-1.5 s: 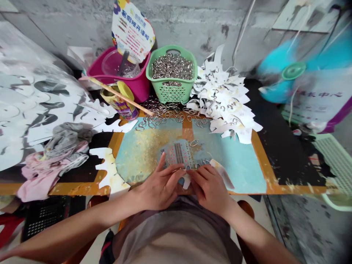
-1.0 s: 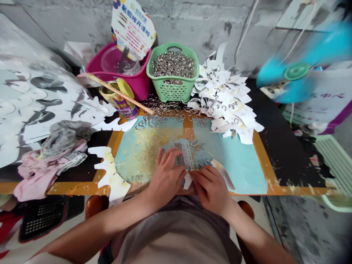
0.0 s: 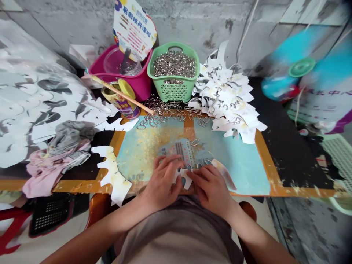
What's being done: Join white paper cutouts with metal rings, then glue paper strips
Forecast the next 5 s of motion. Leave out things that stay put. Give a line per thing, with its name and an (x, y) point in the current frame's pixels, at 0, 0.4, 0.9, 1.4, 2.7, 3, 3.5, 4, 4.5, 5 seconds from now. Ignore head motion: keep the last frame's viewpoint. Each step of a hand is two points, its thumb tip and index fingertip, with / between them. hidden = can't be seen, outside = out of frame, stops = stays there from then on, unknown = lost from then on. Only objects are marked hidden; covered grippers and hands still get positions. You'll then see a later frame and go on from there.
white notched paper cutout with several metal rings: (188, 177) (189, 177) (189, 178) (188, 178) (188, 178) (188, 180) (188, 177) (189, 187) (190, 205) (181, 174)
left hand: (178, 174)/(185, 165) (178, 179)/(188, 170) (187, 174)/(187, 174) (183, 168)/(188, 171) (180, 185)/(186, 177) (180, 188)/(186, 179) (174, 189)/(183, 175) (184, 179)/(187, 181) (188, 189)/(185, 193) (183, 189)/(187, 191)
right hand: (196, 184)/(185, 173) (199, 178)/(193, 171) (194, 177)/(192, 178) (191, 176)/(192, 177) (194, 174)/(193, 170) (188, 176)/(192, 168) (197, 175)/(199, 176) (198, 185)/(202, 187) (199, 203)/(206, 206) (193, 186)/(200, 195)

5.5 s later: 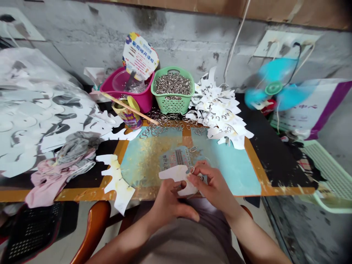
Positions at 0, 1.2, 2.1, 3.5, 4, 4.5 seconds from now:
white notched paper cutout with several metal rings: (184, 180) (189, 185) (192, 186) (180, 182) (184, 193) (190, 187)
left hand: (199, 207)/(182, 192) (175, 167)/(178, 170) (184, 174)/(183, 178) (198, 211)/(185, 190) (185, 177)/(180, 185) (184, 178)/(188, 189)
right hand: (189, 176)/(192, 183) (199, 172)/(189, 176) (204, 179)/(196, 166) (191, 182)/(198, 194) (196, 191)/(197, 200) (197, 177)/(200, 189)

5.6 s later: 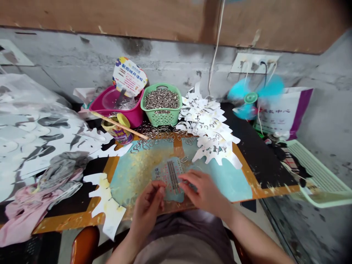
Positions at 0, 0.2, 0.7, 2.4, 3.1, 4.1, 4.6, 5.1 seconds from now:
white notched paper cutout with yellow glue: (106, 200) (106, 200) (106, 200) (112, 210) (144, 201) (151, 196) (166, 193) (167, 190)
silver metal ring: (184, 159) (184, 159) (184, 159) (175, 168) (156, 192) (164, 188) (181, 187) (182, 185)
left hand: (166, 189)/(165, 188) (161, 188)/(158, 182) (164, 216)/(168, 183) (128, 221)/(127, 221) (153, 209)/(147, 204) (162, 204)/(156, 201) (181, 209)/(186, 197) (184, 188)/(185, 188)
right hand: (181, 185)/(177, 181) (165, 201)/(161, 189) (175, 179)/(173, 188) (176, 169)/(179, 168) (158, 189)/(161, 184) (166, 189)/(164, 189) (184, 184)/(184, 188) (190, 192)/(186, 193)

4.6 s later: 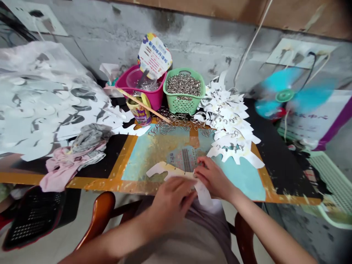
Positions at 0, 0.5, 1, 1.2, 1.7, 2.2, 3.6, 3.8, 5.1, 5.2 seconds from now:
left hand: (194, 195)/(201, 185) (196, 177)/(197, 176) (197, 177)/(196, 181) (196, 176)/(197, 177) (197, 177)/(198, 180) (196, 177)/(199, 179) (198, 174)/(198, 174) (195, 183)/(200, 181) (193, 187)/(197, 181) (192, 190)/(196, 185)
right hand: (197, 173)/(197, 176) (202, 181)/(199, 181) (202, 177)/(197, 178) (202, 176)/(200, 179) (203, 177)/(198, 178) (211, 177)/(201, 177) (206, 186)/(202, 170) (203, 189)/(197, 180) (201, 192)/(197, 185) (200, 193)/(198, 189)

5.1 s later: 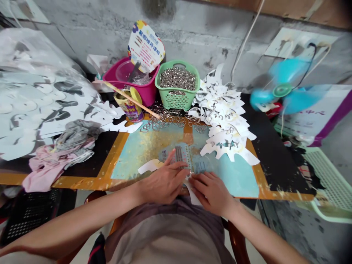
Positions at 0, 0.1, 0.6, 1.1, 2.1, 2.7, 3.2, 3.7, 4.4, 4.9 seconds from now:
white notched paper cutout with yellow glue: (174, 172) (174, 172) (174, 172) (179, 176) (191, 191) (191, 192) (192, 191) (193, 186) (188, 183) (178, 174)
left hand: (185, 185)/(189, 179) (183, 188)/(188, 183) (182, 193)/(188, 183) (189, 180)/(184, 182) (190, 180)/(186, 191) (188, 183)/(187, 191) (191, 186)/(182, 194) (190, 178)/(184, 187) (185, 175)/(184, 175) (192, 179)/(191, 183)
right hand: (193, 190)/(189, 183) (192, 191)/(190, 186) (195, 174)/(197, 172) (194, 180)/(198, 183) (198, 184)/(203, 192) (194, 191)/(197, 193) (195, 175)/(197, 183) (197, 176)/(198, 182) (198, 177)/(204, 184) (199, 182)/(198, 188)

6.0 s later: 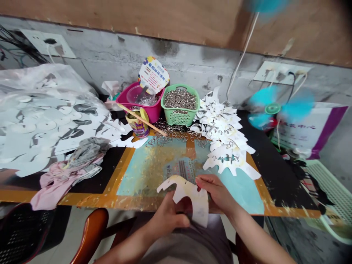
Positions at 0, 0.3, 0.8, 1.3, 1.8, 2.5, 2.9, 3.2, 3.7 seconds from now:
white notched paper cutout with yellow glue: (186, 188) (179, 185) (177, 184) (179, 181) (179, 184) (176, 183) (180, 187) (182, 191) (184, 193)
silver metal ring: (199, 188) (189, 192) (184, 185) hidden hidden hidden hidden hidden hidden
silver metal ring: hidden hidden (180, 143) (182, 183) (182, 181) (183, 179) (186, 182) hidden hidden
left hand: (191, 201)/(191, 194) (182, 187)/(179, 195) (177, 181)/(172, 187) (180, 181)/(176, 185) (181, 181)/(178, 185) (177, 181)/(173, 177) (172, 196)/(159, 180) (179, 190)/(187, 176) (182, 189)/(188, 192)
right hand: (194, 181)/(200, 195) (193, 159)/(193, 161) (182, 143)/(179, 144) (188, 181)/(183, 183) (187, 181)/(185, 184) (183, 183)/(182, 187) (189, 183)/(187, 189) (189, 186)/(185, 187) (193, 194)/(190, 194)

